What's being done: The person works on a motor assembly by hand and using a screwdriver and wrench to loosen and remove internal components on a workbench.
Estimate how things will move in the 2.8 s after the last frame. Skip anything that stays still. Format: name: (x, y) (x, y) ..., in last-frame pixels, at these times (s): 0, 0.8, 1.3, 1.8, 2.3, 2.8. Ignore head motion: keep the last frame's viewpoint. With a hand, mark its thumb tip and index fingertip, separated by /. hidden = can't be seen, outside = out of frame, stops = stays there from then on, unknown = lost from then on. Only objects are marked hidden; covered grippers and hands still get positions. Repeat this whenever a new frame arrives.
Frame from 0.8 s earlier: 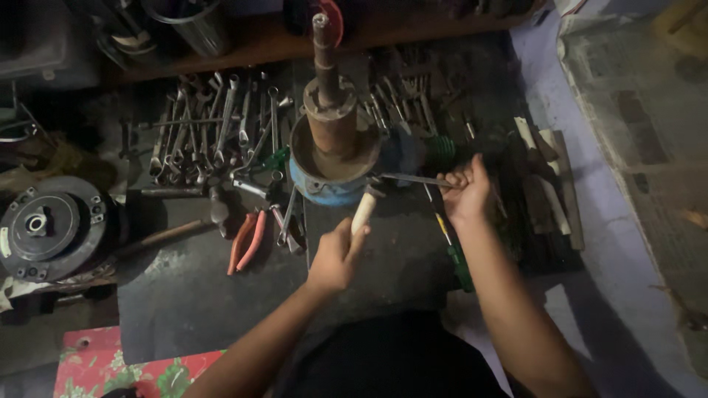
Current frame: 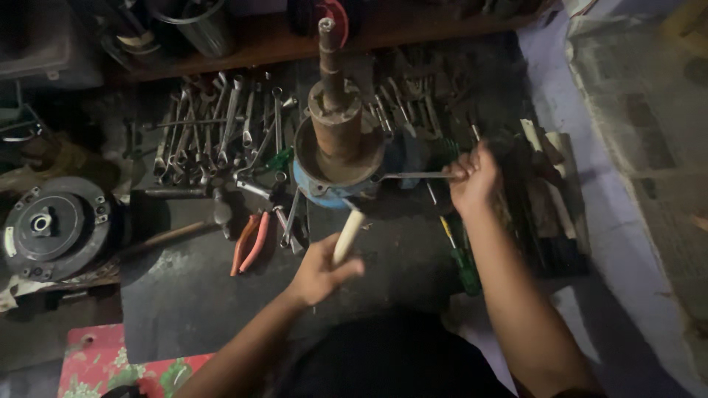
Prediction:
small hammer with pale handle: (348, 234) (249, 213) (266, 196) (247, 210) stops
long flat screwdriver: (435, 175) (444, 182) (436, 186) (435, 195) (430, 187) (432, 178)
left hand: (365, 265)/(360, 251) (270, 227)/(271, 224) (287, 177)/(252, 150) (366, 143)/(348, 95) (359, 107)/(345, 90) (345, 107)/(345, 90)
right hand: (485, 141)/(479, 167) (531, 166)/(497, 179) (514, 169)/(485, 190) (509, 184)/(481, 204) (495, 160)/(477, 183) (490, 150)/(482, 174)

